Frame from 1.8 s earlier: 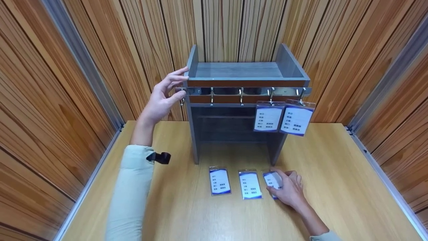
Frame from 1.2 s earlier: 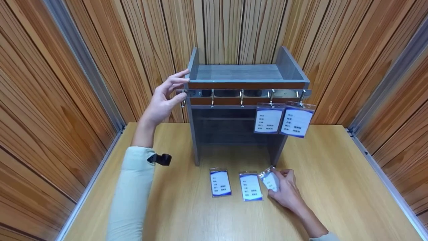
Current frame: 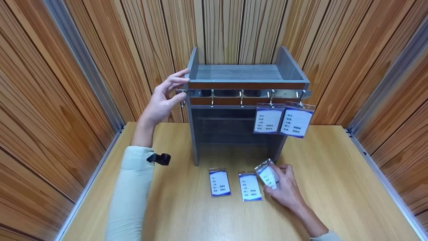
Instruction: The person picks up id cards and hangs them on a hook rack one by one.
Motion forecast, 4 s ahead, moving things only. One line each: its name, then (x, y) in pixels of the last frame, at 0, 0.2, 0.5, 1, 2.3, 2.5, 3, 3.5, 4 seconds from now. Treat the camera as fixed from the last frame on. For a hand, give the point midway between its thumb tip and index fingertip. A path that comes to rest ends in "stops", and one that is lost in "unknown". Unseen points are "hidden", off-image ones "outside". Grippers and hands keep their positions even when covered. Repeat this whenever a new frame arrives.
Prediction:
blue and white ID card: (269, 175) (266, 175) (262, 173) (257, 171) (243, 155) (241, 151) (239, 142) (241, 135) (242, 128)
right hand: (270, 175) (267, 175) (263, 174) (257, 171) (244, 156) (242, 151) (240, 142) (242, 133) (243, 126)

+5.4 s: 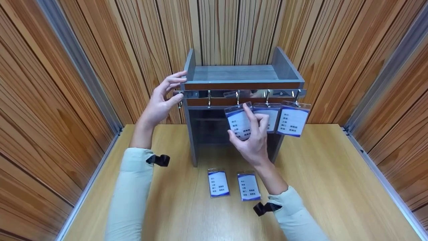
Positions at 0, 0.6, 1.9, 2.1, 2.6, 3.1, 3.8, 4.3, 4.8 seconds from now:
right hand: (240, 119) (240, 118) (239, 116) (239, 117) (241, 123) (242, 129) (243, 141) (240, 155) (246, 163)

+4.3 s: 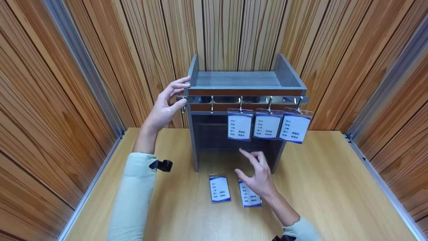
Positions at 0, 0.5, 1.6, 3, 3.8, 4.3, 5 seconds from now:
right hand: (242, 160) (247, 169) (250, 179) (249, 184) stops

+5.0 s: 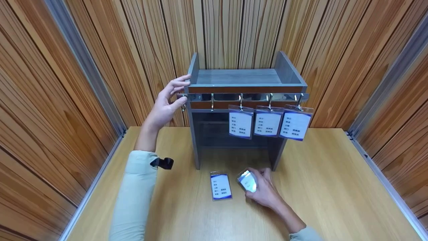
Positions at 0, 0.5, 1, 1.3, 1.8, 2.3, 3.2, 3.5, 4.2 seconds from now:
blue and white ID card: (249, 182) (245, 180) (239, 175) (234, 172) (229, 166) (229, 162) (221, 151) (220, 147) (216, 138)
right hand: (250, 182) (246, 178) (240, 174) (236, 171) (230, 165) (230, 157) (225, 147) (225, 142) (221, 131)

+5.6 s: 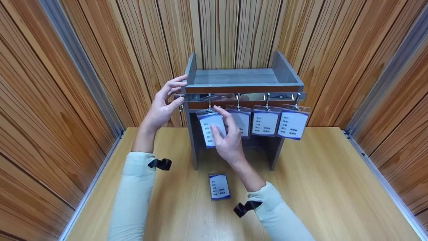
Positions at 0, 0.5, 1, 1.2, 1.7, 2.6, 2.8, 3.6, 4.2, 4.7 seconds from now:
right hand: (216, 117) (216, 115) (216, 116) (216, 114) (216, 115) (218, 131) (218, 135) (216, 150) (216, 160) (216, 168)

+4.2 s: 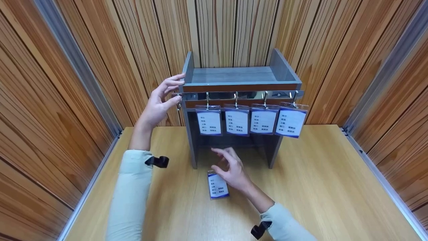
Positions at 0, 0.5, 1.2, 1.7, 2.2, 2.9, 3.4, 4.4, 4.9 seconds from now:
blue and white ID card: (218, 185) (218, 185) (218, 185) (218, 185) (217, 184) (216, 183) (214, 182) (215, 182) (215, 176)
right hand: (215, 158) (215, 167) (213, 176) (215, 180) (215, 182) (217, 183) (219, 184) (221, 183) (221, 175)

